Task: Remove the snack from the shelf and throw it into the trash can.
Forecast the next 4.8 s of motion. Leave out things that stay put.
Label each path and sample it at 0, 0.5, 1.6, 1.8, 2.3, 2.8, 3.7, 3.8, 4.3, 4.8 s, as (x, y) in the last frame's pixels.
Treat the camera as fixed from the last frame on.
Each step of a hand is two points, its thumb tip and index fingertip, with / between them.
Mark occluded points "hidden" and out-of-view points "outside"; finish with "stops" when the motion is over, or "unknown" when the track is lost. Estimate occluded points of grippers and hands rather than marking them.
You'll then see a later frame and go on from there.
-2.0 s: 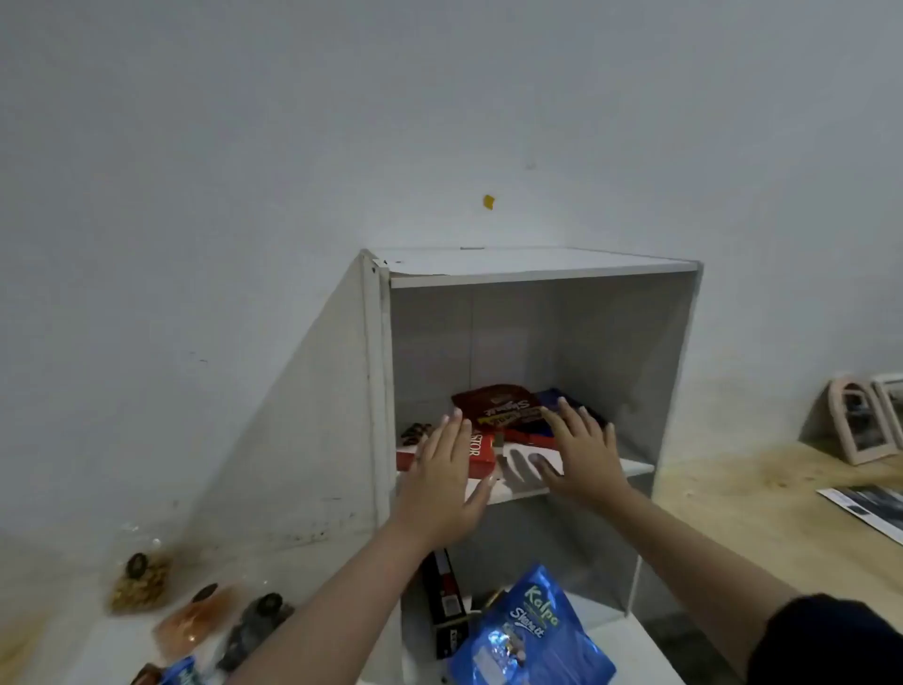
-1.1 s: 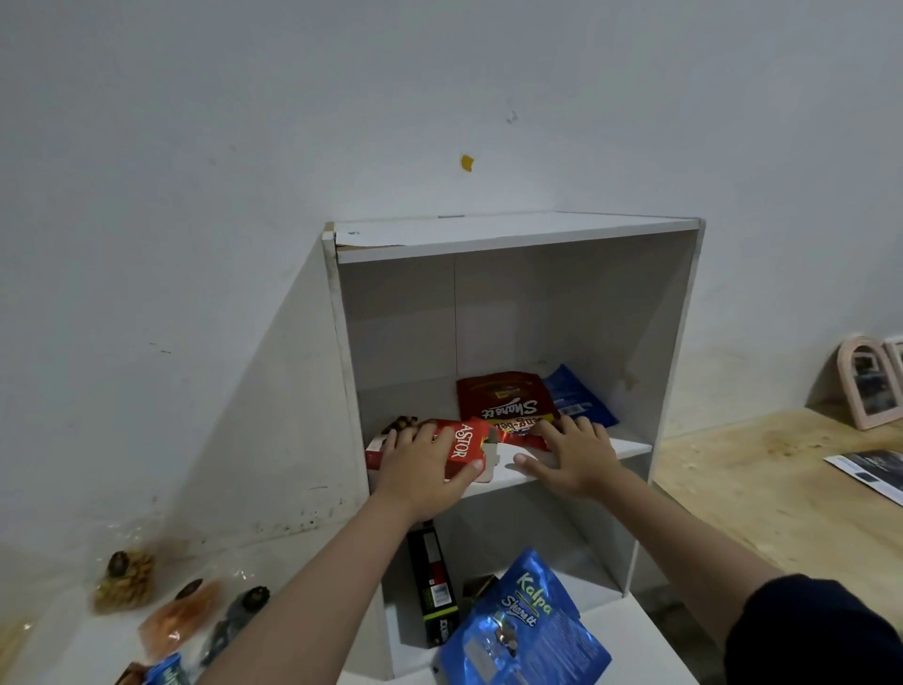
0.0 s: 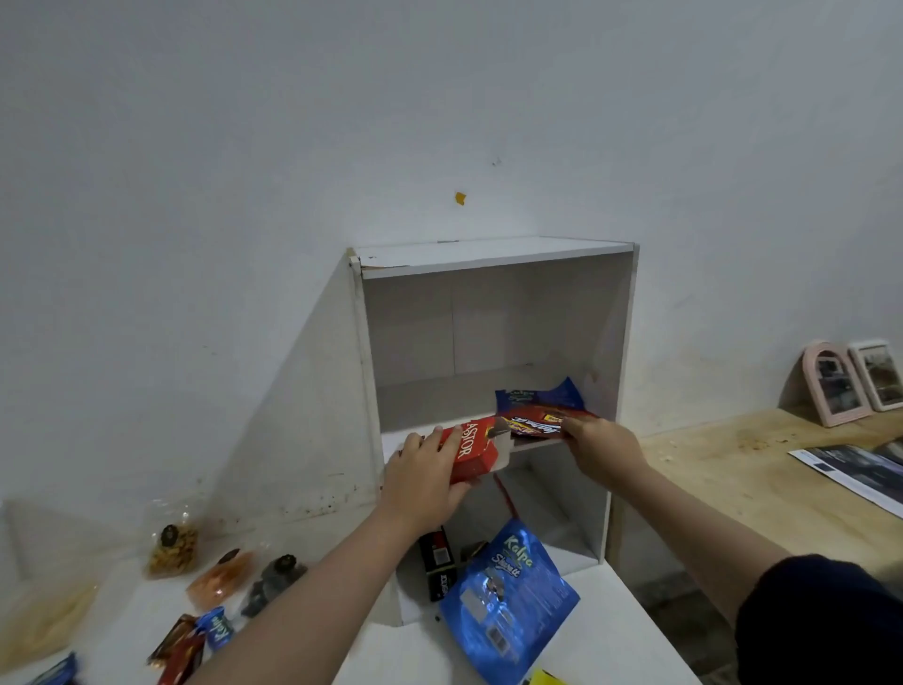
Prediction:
red Astor snack box: (463, 451) (440, 455) (291, 575) outside hidden hidden hidden hidden hidden hidden
bunch of red and blue snack pouches: (540, 412) (525, 411) (414, 488) outside hidden hidden hidden hidden hidden hidden
left hand: (474, 474)/(457, 418) (461, 474)/(422, 433) (326, 583)/(280, 561) outside unknown
right hand: (564, 435)/(558, 423) (544, 435)/(541, 406) (441, 503)/(427, 487) outside/(202, 652) unknown

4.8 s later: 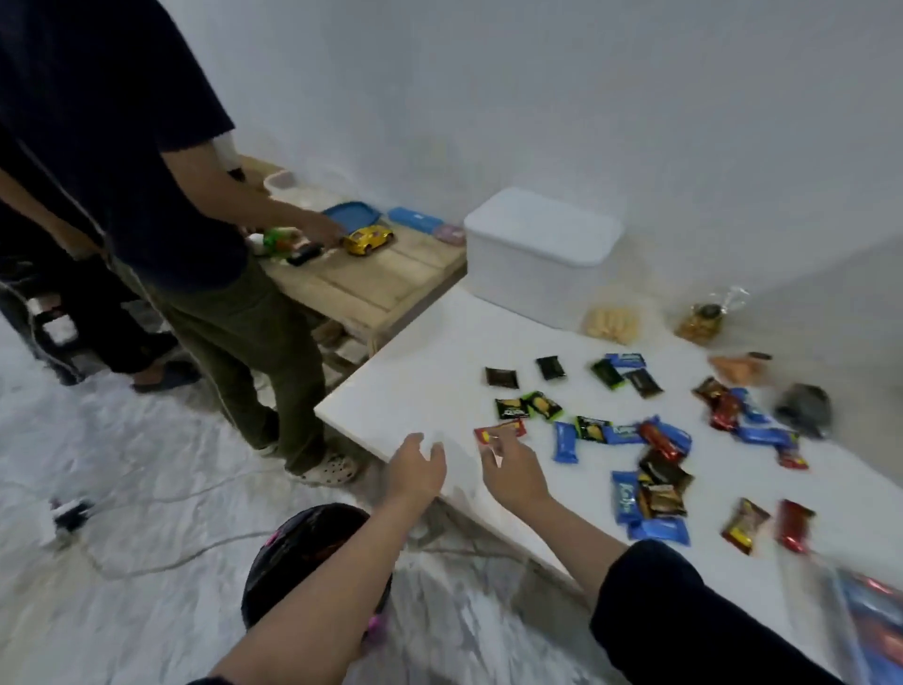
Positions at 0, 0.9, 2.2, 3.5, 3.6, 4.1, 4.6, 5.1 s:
left hand: (439, 443)/(422, 438) outside outside outside outside outside outside outside
right hand: (483, 446)/(484, 435) outside outside outside outside outside outside outside

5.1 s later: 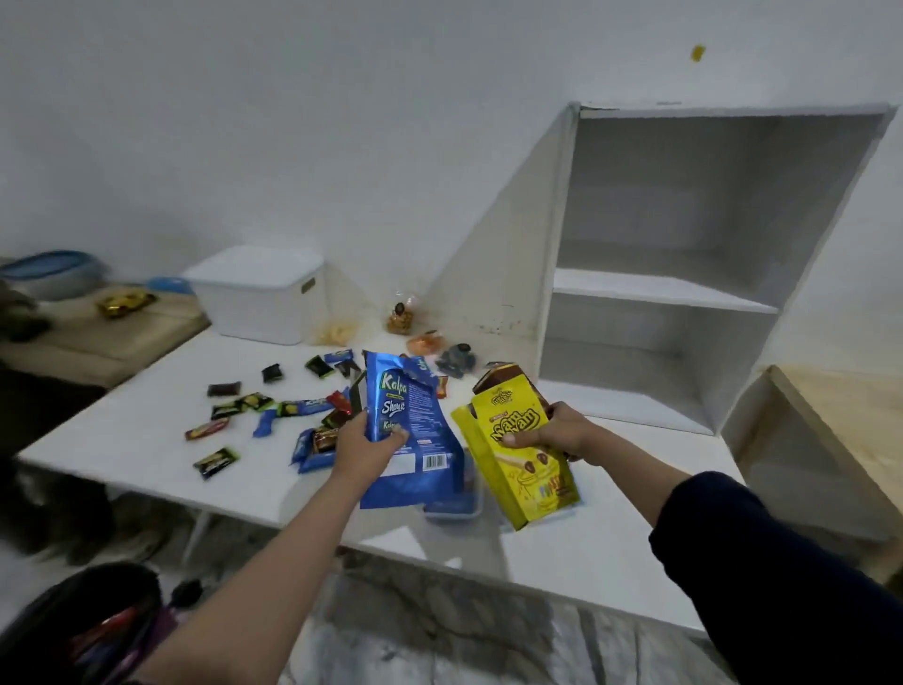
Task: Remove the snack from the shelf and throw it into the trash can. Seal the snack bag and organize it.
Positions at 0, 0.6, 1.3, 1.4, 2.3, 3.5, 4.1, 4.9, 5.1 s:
blue Kalpa pouch with black box: (408, 432) (101, 505) outside outside outside outside hidden hidden hidden
yellow snack packs with brown box: (518, 448) (212, 467) (30, 515) (8, 526) (12, 607) hidden hidden hidden hidden
left hand: (407, 432)/(398, 420) (123, 513)/(108, 531) outside outside outside (44, 434)/(32, 451) (278, 362)/(269, 369) (418, 337)/(413, 344) (435, 337)/(432, 337)
right hand: (505, 443)/(517, 435) (193, 466)/(207, 456) outside/(27, 528) outside/(9, 540) (1, 581)/(41, 601) (73, 426)/(96, 445) (310, 378)/(319, 392) (445, 352)/(447, 357) (459, 355)/(472, 362)

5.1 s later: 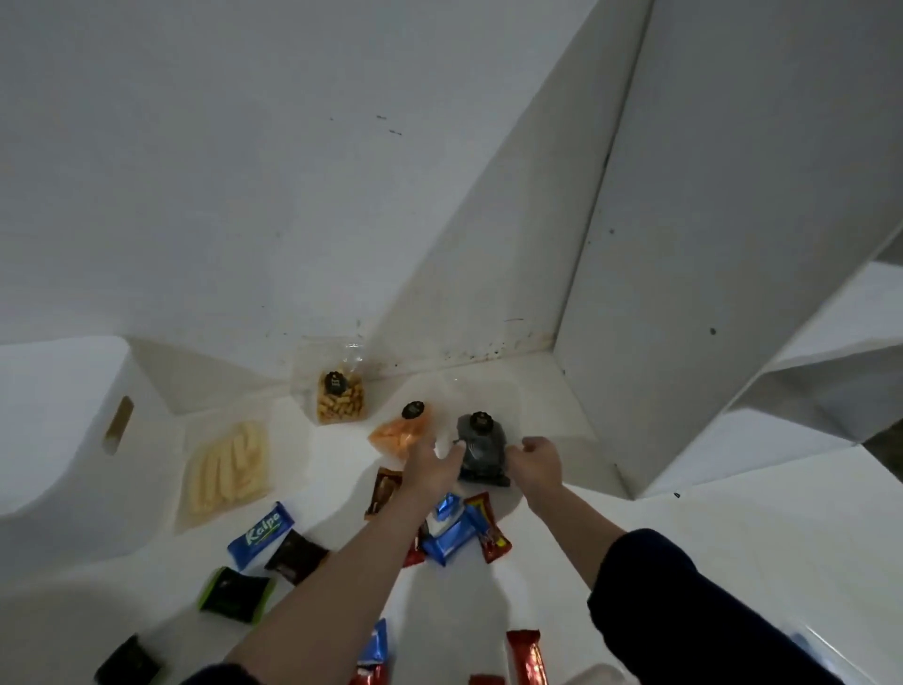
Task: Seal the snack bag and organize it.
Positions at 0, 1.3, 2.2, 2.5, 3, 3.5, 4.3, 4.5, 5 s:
clear bag of dark snacks: (483, 446) (425, 485) (349, 516) (362, 509) (367, 529) (377, 517) (380, 529) (353, 529) (365, 511)
left hand: (462, 440)/(440, 427) (371, 395)/(376, 390) (327, 416)/(336, 421) (326, 416)/(334, 422) (339, 432)/(338, 449) (338, 428)/(335, 447) (359, 456)/(356, 465) (346, 436)/(341, 447) (342, 424)/(339, 428)
right hand: (505, 449)/(520, 445) (476, 470)/(467, 471) (370, 444)/(389, 428) (373, 436)/(379, 435) (371, 444)/(369, 446) (382, 441)/(383, 450) (373, 448)/(383, 445) (371, 450)/(386, 441) (381, 438)/(411, 441)

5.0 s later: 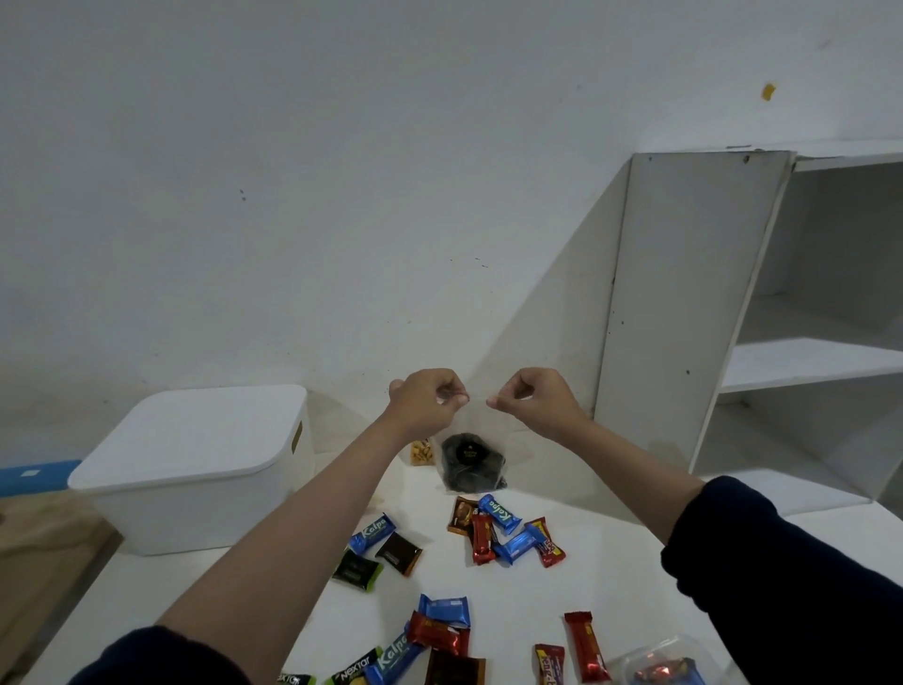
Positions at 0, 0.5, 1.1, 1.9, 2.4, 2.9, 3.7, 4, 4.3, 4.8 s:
clear bag of dark snacks: (471, 459) (469, 472) (478, 488) (493, 491) (506, 489) (528, 471) (578, 507) stops
clear bag of orange snacks: (469, 481) (469, 481) (469, 481) (469, 481) (469, 481) (469, 481) (469, 481) (469, 481) (480, 490) (483, 459)
left hand: (468, 392)/(465, 397) (442, 413)/(454, 398) (457, 406)/(436, 408) (474, 439)/(477, 442) (484, 447)/(487, 444) (516, 430)/(516, 433) (555, 482)/(538, 481) (493, 447)/(476, 441) (490, 456)/(469, 448) (499, 431)/(478, 415)
right hand: (487, 401)/(503, 402) (485, 420)/(496, 412) (476, 429)/(482, 432) (481, 453)/(478, 456) (498, 449)/(484, 449) (524, 472)/(541, 444) (590, 469)/(607, 456) (532, 453)/(537, 443) (507, 447)/(518, 460) (517, 406)/(518, 411)

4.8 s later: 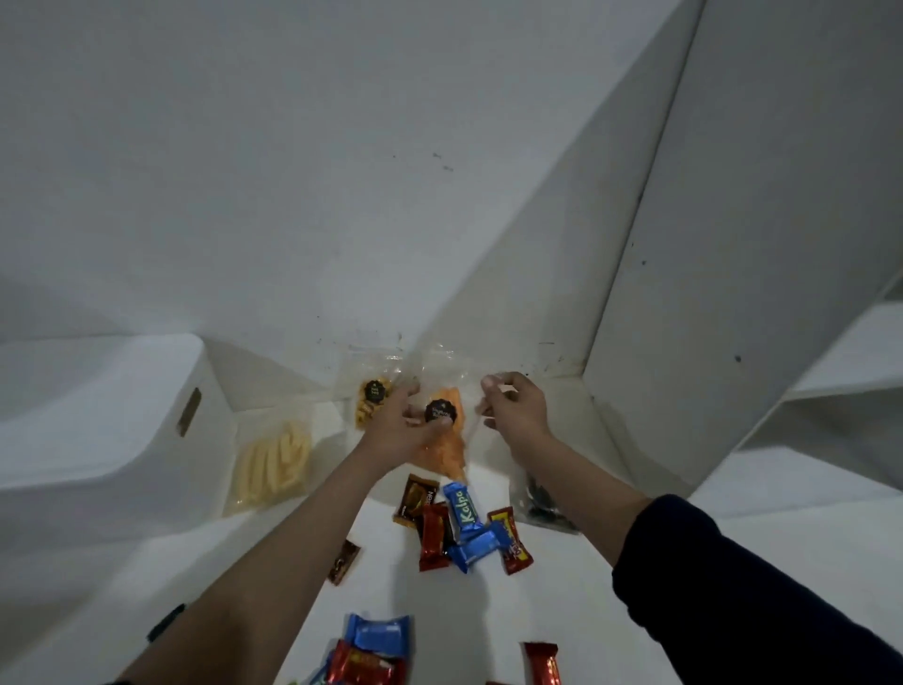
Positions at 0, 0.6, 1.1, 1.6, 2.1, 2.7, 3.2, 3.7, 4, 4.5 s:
clear bag of orange snacks: (442, 431) (382, 458) (364, 473) (378, 480) (367, 483) (362, 482) (360, 474) (352, 470) (345, 466) (336, 490)
left hand: (457, 418)/(432, 385) (341, 405)/(349, 406) (340, 425)/(339, 435) (342, 428)/(341, 436) (329, 431)/(325, 442) (331, 434)/(322, 448) (314, 427)/(303, 438) (290, 417)/(279, 433) (271, 421)/(252, 435) (272, 437)/(246, 454)
right hand: (485, 379)/(486, 385) (421, 419)/(428, 401) (371, 431)/(378, 432) (372, 427)/(374, 435) (363, 435)/(376, 438) (352, 444)/(389, 451) (354, 448)/(403, 453) (336, 436)/(376, 446) (359, 427)/(389, 449) (350, 465)/(381, 464)

